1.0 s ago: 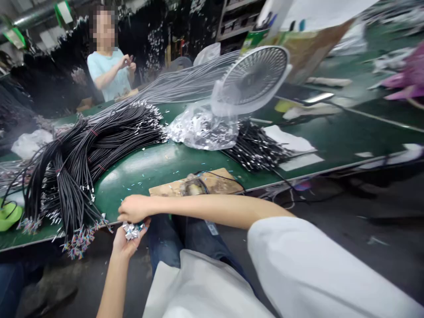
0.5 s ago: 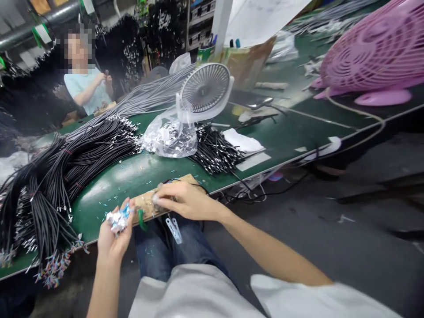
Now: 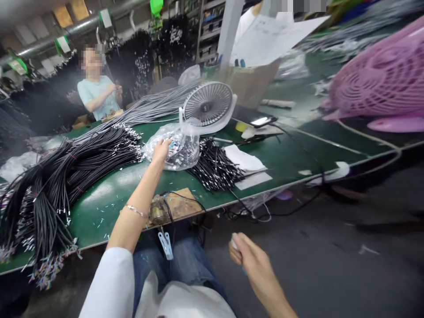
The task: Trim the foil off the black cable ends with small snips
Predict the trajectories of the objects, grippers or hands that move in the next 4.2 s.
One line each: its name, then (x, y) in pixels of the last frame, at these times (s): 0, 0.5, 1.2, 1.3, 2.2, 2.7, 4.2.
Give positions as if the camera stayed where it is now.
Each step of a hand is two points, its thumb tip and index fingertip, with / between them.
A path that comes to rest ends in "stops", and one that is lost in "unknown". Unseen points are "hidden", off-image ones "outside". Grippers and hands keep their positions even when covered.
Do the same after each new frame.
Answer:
bundle of short black cables: hidden hidden (209, 154) (210, 155) (200, 153) (193, 156) (145, 150)
left hand: (171, 138)/(169, 132) (137, 197)/(140, 195) (132, 203)/(133, 201) (139, 182)/(140, 182) (203, 153)/(201, 154) (198, 151)/(197, 153) (161, 142)/(155, 145)
right hand: (231, 232)/(239, 254) (188, 225)/(188, 236) (192, 168)/(197, 163) (192, 168)/(197, 161) (195, 163)/(199, 157) (210, 151)/(207, 147) (189, 166)/(170, 168)

